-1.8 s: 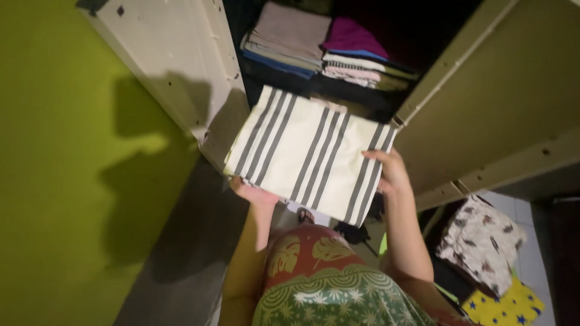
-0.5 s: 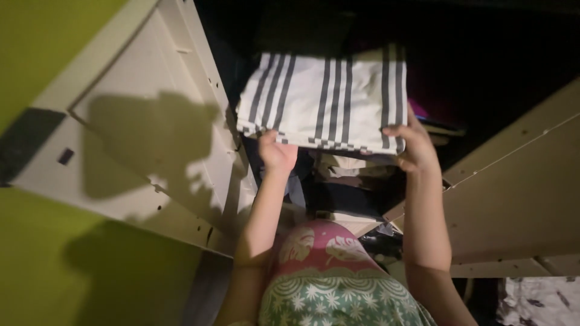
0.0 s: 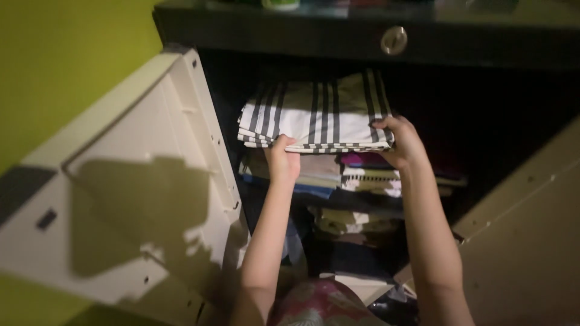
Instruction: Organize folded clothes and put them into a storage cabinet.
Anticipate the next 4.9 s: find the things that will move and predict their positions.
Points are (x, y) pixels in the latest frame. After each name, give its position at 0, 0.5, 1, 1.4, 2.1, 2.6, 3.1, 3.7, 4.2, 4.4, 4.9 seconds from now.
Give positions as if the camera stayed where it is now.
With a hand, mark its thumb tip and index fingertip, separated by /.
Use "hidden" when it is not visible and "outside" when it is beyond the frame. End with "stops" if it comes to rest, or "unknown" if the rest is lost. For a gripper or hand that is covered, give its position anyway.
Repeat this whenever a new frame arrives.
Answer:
folded white cloth stack with dark stripes: (314, 115) (311, 98) (309, 82) (310, 77) (308, 67) (314, 69) (322, 85) (322, 85) (322, 85) hidden hidden
left hand: (290, 140)/(277, 124) (273, 97)/(278, 87) (276, 85)/(281, 77) (276, 79)/(259, 85) (279, 71)/(272, 62) (287, 81)/(276, 72) (295, 148)/(293, 142) (388, 203)/(388, 201) (454, 280)/(449, 281) outside outside
right hand: (379, 122)/(376, 113) (357, 97)/(354, 90) (351, 90)/(350, 84) (341, 97)/(346, 83) (338, 81)/(345, 72) (344, 87)/(352, 64) (384, 148)/(395, 130) (409, 192)/(409, 187) (469, 296)/(462, 284) outside outside

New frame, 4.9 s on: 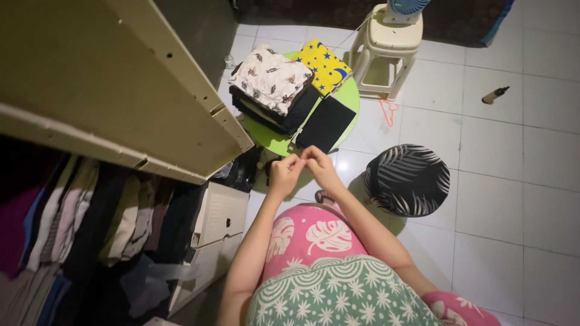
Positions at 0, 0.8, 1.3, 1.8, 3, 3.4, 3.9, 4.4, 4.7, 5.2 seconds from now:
stack of folded black and cream clothes: (324, 126) (324, 126) (327, 150) (329, 145) (247, 161) (210, 197) (202, 210) (184, 210) (125, 212) (96, 244)
left hand: (301, 159)/(297, 165) (301, 130)/(300, 133) (316, 160)/(301, 164) (311, 154)/(297, 156) (224, 194)/(230, 186) (165, 266)/(163, 241) (158, 283)/(161, 244) (145, 316)/(159, 269) outside/(110, 293) outside/(72, 320)
right hand: (308, 161)/(304, 158) (349, 106)/(349, 98) (341, 132)/(345, 114) (344, 128)/(340, 114) (255, 120)/(236, 106) (220, 140)/(215, 147) (204, 153)/(182, 160) (194, 162)/(161, 151) (147, 149)/(131, 149) (112, 169)/(84, 166)

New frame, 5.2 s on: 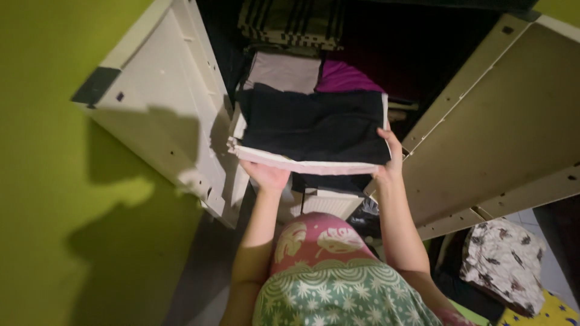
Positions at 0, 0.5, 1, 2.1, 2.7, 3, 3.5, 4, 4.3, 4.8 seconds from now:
stack of folded black and cream clothes: (313, 129) (309, 111) (296, 60) (290, 7) (292, 2) (296, 33) (291, 1) (283, 6) (286, 18) outside
left hand: (238, 150)/(260, 125) (260, 136)/(268, 120) (251, 75)/(256, 62) outside outside (246, 9)/(220, 11) outside outside outside (288, 55)/(264, 26)
right hand: (380, 130)/(377, 111) (377, 128)/(377, 96) (357, 75)/(364, 40) outside (349, 7)/(347, 1) (351, 26)/(361, 23) (303, 13)/outside (297, 3)/outside (304, 2)/outside (320, 81)/(353, 50)

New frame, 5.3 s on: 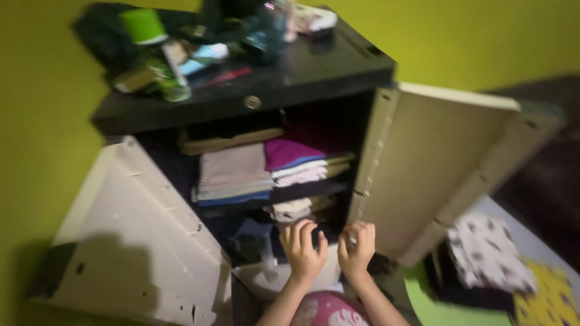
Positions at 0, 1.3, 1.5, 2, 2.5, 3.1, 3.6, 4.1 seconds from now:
left hand: (320, 232)/(314, 225) outside outside (570, 323)/(567, 322) (535, 300)/(532, 297) (497, 292)/(497, 283) (504, 271)/(496, 254) (494, 253)/(475, 247)
right hand: (344, 231)/(350, 226) outside outside outside outside outside outside outside

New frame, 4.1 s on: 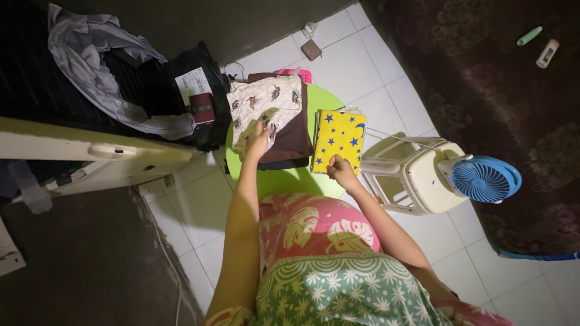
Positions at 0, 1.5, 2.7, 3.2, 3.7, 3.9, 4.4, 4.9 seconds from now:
left hand: (271, 126)/(263, 120) (271, 158)/(262, 141) (256, 188)/(246, 171) (250, 214)/(249, 210) (178, 253)/(178, 253) (153, 277)/(155, 279) (100, 290)/(110, 287) (36, 239)/(41, 233)
right hand: (326, 166)/(330, 166) (280, 156)/(278, 147) (308, 172)/(306, 164) (280, 188)/(280, 179) (210, 200)/(211, 189) (175, 202)/(174, 194) (111, 220)/(109, 214) (10, 211)/(4, 208)

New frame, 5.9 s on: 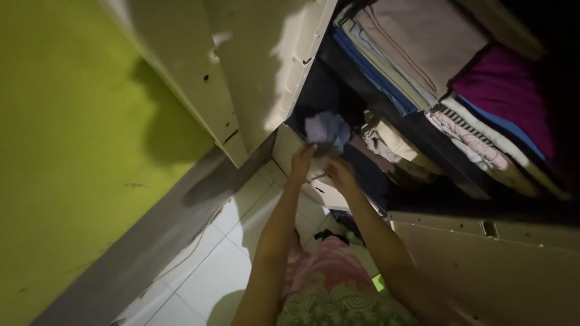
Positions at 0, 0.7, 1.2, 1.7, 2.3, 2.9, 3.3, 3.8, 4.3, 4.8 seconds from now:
small gray-blue cloth: (326, 132) (330, 221) (387, 270) (417, 319) outside outside outside outside stops
clear plastic strip: (324, 159) (377, 243) outside outside hidden hidden hidden outside stops
left hand: (317, 147)/(315, 147) (307, 219)/(312, 210) (353, 252)/(345, 241) (388, 296)/(387, 285) outside outside/(432, 321) (409, 319)/(407, 310) (382, 315)/(381, 313) (343, 292)/(344, 290) (326, 265)/(330, 260)
right hand: (332, 160)/(329, 157) (378, 232)/(378, 225) outside/(408, 317) outside outside outside outside outside (351, 324)/(357, 317) (336, 283)/(340, 274)

